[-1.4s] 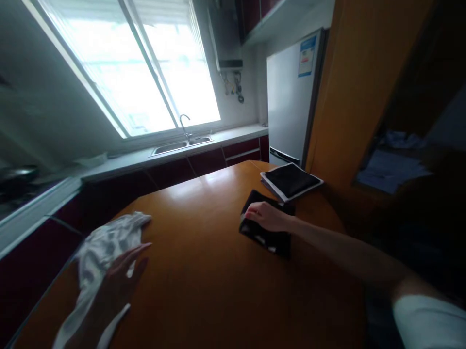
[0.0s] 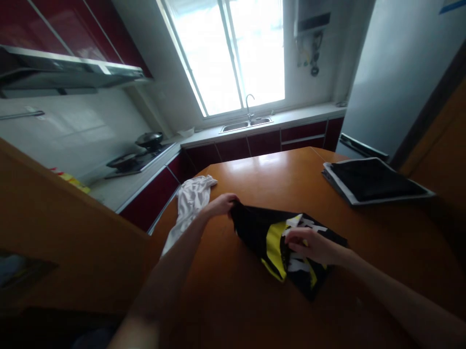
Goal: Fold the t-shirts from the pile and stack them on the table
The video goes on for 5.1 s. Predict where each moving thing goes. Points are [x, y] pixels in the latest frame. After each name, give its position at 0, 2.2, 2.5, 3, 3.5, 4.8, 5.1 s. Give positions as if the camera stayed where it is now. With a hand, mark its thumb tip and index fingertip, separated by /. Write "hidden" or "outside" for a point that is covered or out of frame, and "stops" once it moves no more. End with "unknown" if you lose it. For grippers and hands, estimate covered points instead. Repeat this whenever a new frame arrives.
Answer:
black t-shirt with yellow and white print: [280, 244] [194, 192] [193, 206] stops
black t-shirt with pale markings: [375, 180] [375, 180] [375, 180] [375, 180] [373, 177] [293, 260] [293, 261]
left hand: [237, 202]/[237, 201] [181, 209]/[184, 210] [189, 241]/[191, 231] [188, 234]/[190, 226] [195, 229]/[201, 228] [271, 234]/[272, 228] [272, 240]/[274, 235]
right hand: [292, 246]/[288, 247] [298, 230]/[293, 230] [298, 229]/[293, 230] [316, 206]/[311, 204] [356, 193]/[356, 191] [304, 228]/[299, 226] [301, 230]/[297, 233]

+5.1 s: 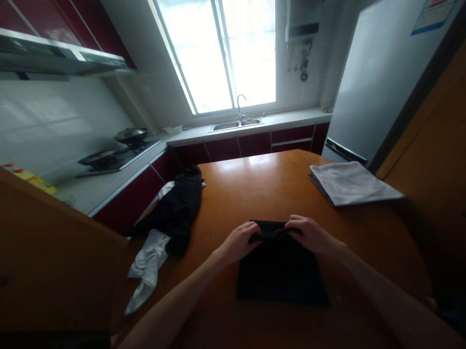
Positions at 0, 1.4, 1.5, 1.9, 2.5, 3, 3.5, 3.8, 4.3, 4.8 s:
black t-shirt with pale markings: [280, 264] [190, 206] [183, 202] [184, 197] [178, 198] [181, 204] stops
white t-shirt: [353, 183] [353, 183] [353, 183] [353, 183] [353, 183] [353, 183] [351, 180] [280, 256] [280, 263] [197, 124]
right hand: [289, 232]/[285, 236] [292, 223]/[287, 223] [290, 225]/[286, 226] [288, 227]/[284, 228] [288, 227]/[284, 229] [305, 207]/[299, 205] [334, 191]/[331, 193] [282, 249]/[276, 244] [300, 210]/[296, 206] [313, 204]/[310, 202]

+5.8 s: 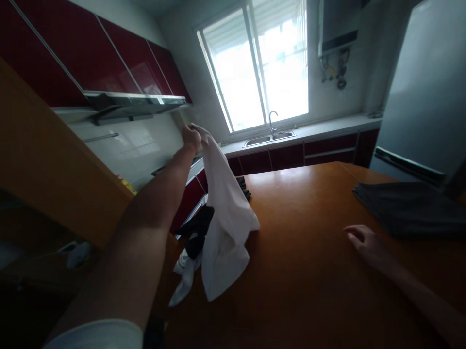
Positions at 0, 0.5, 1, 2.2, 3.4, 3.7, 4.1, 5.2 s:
white t-shirt: hidden hidden [232, 207] [211, 209] stops
dark gray t-shirt with lettering: [411, 207] [411, 207] [411, 207] [411, 207] [310, 297] [311, 307] [308, 312] hidden
right hand: [349, 232]/[345, 230] [347, 235]/[342, 233] [345, 237]/[341, 236] [348, 230]/[343, 228] [327, 245]/[323, 240] [327, 250]/[323, 250] [331, 252]/[325, 249] [348, 228]/[345, 219]

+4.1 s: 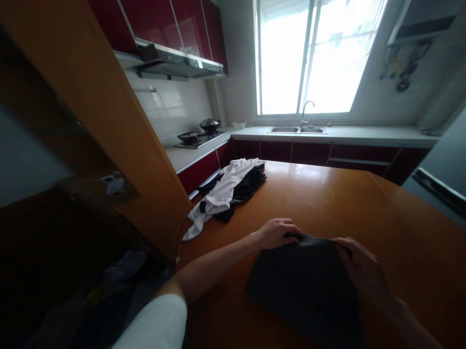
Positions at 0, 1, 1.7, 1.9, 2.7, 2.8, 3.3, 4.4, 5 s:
dark gray t-shirt with lettering: [306, 286] hidden [243, 184] stops
right hand: [337, 248]/[332, 244] [362, 233]/[360, 226] [347, 240]/[343, 237] [341, 242]/[338, 239] [327, 241]/[325, 228] [324, 242]/[325, 227] [323, 243]/[324, 229] [325, 244]/[324, 232] [326, 245]/[325, 234]

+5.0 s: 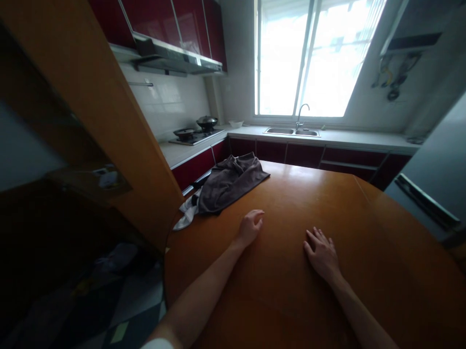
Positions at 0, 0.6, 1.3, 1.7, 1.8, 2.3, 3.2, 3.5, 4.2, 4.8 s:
dark gray t-shirt with lettering: [232, 181] [233, 181] [233, 181] [240, 179] [245, 176] [269, 184] [321, 200] [321, 204] [325, 208] [323, 209]
left hand: [259, 219]/[264, 213] [211, 210]/[208, 204] [214, 204]/[211, 197] [218, 200]/[220, 194] [231, 182]/[233, 176] unknown
right hand: [307, 242]/[308, 232] [309, 242]/[308, 233] [311, 243]/[308, 237] [309, 242]/[305, 237] [309, 241]/[305, 237] [351, 238]/[354, 229] [307, 242]/[312, 224] [312, 241]/[308, 231] [407, 247]/[386, 237] [333, 231]/[331, 228]

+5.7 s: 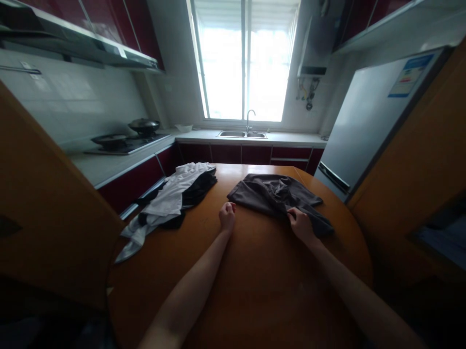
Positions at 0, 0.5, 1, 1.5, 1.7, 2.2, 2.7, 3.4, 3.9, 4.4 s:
dark gray t-shirt with lettering: [277, 197] [280, 218] [280, 219] [282, 223] [282, 226] [279, 222] [270, 243] [255, 252] [260, 244] [259, 241]
left hand: [228, 203]/[234, 206] [222, 202]/[222, 198] [250, 218]/[250, 209] [219, 213]/[214, 205] [215, 223]/[215, 209] [224, 236]/[230, 235] [194, 300]/[198, 293] [216, 194]/[215, 194] [232, 190]/[229, 191] [234, 183]/[232, 182]
right hand: [289, 214]/[286, 213] [297, 255]/[292, 255] [295, 238]/[294, 239] [380, 250]/[378, 249] [390, 271]/[393, 266] [302, 276]/[294, 273] [327, 313]/[321, 316] [302, 207]/[307, 208] [303, 187]/[305, 181] [298, 174]/[301, 169]

